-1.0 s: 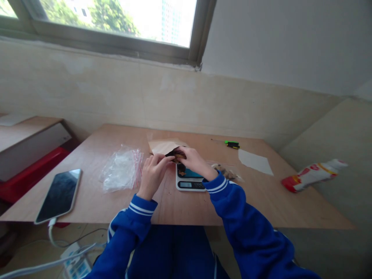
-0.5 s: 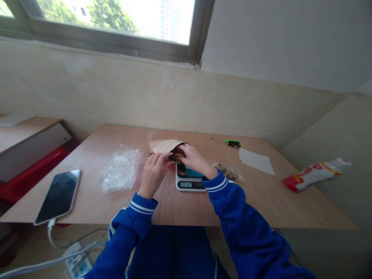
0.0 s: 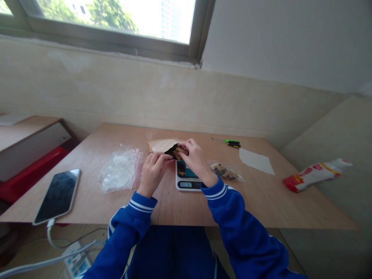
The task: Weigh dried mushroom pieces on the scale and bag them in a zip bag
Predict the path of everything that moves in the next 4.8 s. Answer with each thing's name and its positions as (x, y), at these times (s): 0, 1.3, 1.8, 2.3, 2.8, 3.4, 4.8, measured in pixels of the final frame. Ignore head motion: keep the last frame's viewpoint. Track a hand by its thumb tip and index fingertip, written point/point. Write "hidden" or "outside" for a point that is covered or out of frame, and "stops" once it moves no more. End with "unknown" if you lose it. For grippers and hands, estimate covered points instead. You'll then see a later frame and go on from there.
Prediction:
brown paper pouch with red label: (164, 147) (164, 131) (166, 132) (166, 132) (168, 132) (171, 138) (168, 149)
tan dried mushroom pieces: (182, 150) (189, 166) stops
left hand: (170, 161)/(170, 158) (153, 113)/(151, 114) (178, 154)/(177, 155) (180, 161)/(179, 163) (164, 133)/(166, 127) (163, 136)/(161, 129) (166, 160)/(169, 153)
right hand: (181, 151)/(176, 146) (186, 169)/(185, 163) (198, 169)/(192, 165) (225, 196)/(219, 190) (227, 200)/(221, 194) (217, 176)/(209, 170) (179, 159)/(172, 156)

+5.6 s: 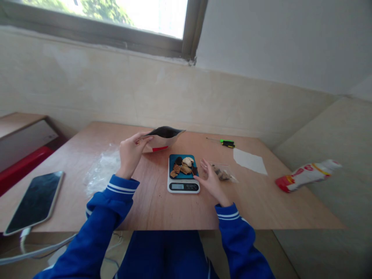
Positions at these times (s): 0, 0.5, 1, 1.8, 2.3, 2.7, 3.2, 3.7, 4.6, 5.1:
brown paper pouch with red label: (163, 139) (162, 140) (164, 148) hidden hidden (157, 133) (157, 133) (157, 133) (163, 145) (161, 149)
left hand: (152, 137)/(151, 134) (152, 139)/(151, 136) (157, 154)/(156, 149) unknown
right hand: (195, 175)/(201, 159) (220, 198)/(219, 191) (201, 176)/(194, 173) (211, 197)/(205, 194) (208, 200)/(202, 197) (199, 195)/(193, 188) (190, 178)/(189, 164) (192, 173)/(193, 161) (181, 151)/(168, 149) (166, 158)/(161, 157)

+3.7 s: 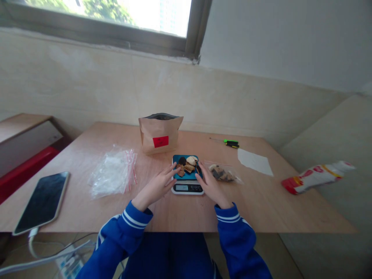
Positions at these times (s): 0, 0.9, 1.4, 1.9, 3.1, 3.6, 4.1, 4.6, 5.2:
brown paper pouch with red label: (160, 133) (167, 146) (164, 150) (164, 149) (164, 144) stops
left hand: (175, 179)/(182, 167) (162, 152)/(163, 148) (166, 167)/(167, 156) (164, 166)/(165, 156) (155, 145)/(155, 139) (154, 145)/(156, 140) (154, 145)/(156, 140) (154, 147)/(155, 142) (154, 142)/(154, 139)
right hand: (196, 174)/(197, 162) (186, 153)/(173, 151) (170, 159)/(164, 158) (174, 159)/(168, 157) (202, 173)/(201, 173) (193, 171)/(191, 169) (201, 180)/(199, 175) (198, 175)/(196, 173) (202, 173)/(196, 163)

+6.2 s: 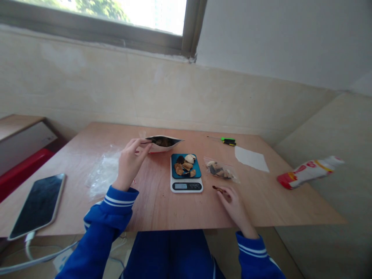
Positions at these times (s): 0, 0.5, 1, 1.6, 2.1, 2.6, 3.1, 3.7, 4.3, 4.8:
brown paper pouch with red label: (162, 144) (161, 144) (163, 146) (157, 130) (160, 142) (153, 168) (151, 151) (157, 134) (161, 135) (161, 133)
thin dark dried mushroom strip: (220, 190) (220, 192) (187, 148) hidden hidden hidden hidden hidden hidden hidden
left hand: (151, 145)/(150, 143) (150, 146)/(151, 143) (153, 149)/(155, 143) (150, 126)/(147, 113) (131, 172)/(127, 169) (130, 177)/(132, 177) (121, 172)/(121, 174) (115, 172)/(116, 172) (122, 174)/(123, 174) (129, 177)/(128, 178)
right hand: (218, 191)/(217, 189) (219, 194)/(217, 192) (188, 152)/(184, 148) (205, 171)/(200, 165) (214, 198)/(208, 192) (171, 192)/(166, 174) (166, 159)/(161, 158) (168, 114)/(165, 114) (171, 126)/(169, 116) (170, 128)/(171, 111)

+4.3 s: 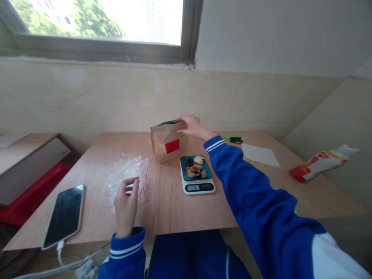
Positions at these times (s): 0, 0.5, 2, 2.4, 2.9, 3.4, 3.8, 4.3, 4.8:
clear zip bag with red seal: (131, 177) (134, 179) (175, 176) (174, 176) (174, 178) (173, 181) (172, 182) stops
tan dried mushroom pieces: (194, 169) (194, 169) hidden (192, 170) (197, 165) (171, 188) (170, 188) stops
left hand: (138, 181)/(138, 180) (145, 182)/(143, 184) (168, 169)/(167, 172) (163, 171)/(163, 174) (165, 172)/(164, 176) (162, 173)/(161, 177) (160, 174)/(158, 178) stops
right hand: (178, 131)/(175, 121) (178, 132)/(177, 117) (191, 166)/(189, 161) (190, 176)/(190, 168) (195, 166)/(194, 162) (193, 166)/(187, 161) (185, 171)/(182, 163) (191, 166)/(186, 164) (195, 165)/(192, 163)

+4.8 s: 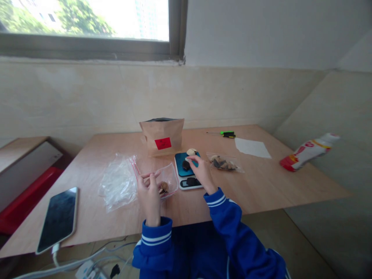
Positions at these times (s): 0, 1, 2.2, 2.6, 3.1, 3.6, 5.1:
clear zip bag with red seal: (166, 181) (164, 182) (171, 182) (170, 181) (171, 175) (173, 175) (193, 180)
pale dried mushroom cap: (191, 152) (191, 152) (191, 152) (191, 153) (193, 150) (172, 181) (192, 184)
dark round dried mushroom piece: (187, 165) (166, 183) hidden hidden hidden hidden hidden
tan dried mushroom pieces: (164, 188) (162, 190) (170, 187) (169, 186) (169, 180) (176, 175) (202, 185)
left hand: (154, 173)/(152, 177) (152, 174)/(150, 178) (161, 172)/(160, 175) (160, 171)/(158, 175) (162, 163)/(160, 168) (161, 160)/(160, 163) (182, 172)/(183, 173)
right hand: (190, 161)/(186, 159) (191, 182)/(190, 180) (186, 163)/(183, 161) (192, 157)/(189, 153) (192, 152)/(191, 150) (189, 155)/(182, 145) (208, 170)/(201, 167)

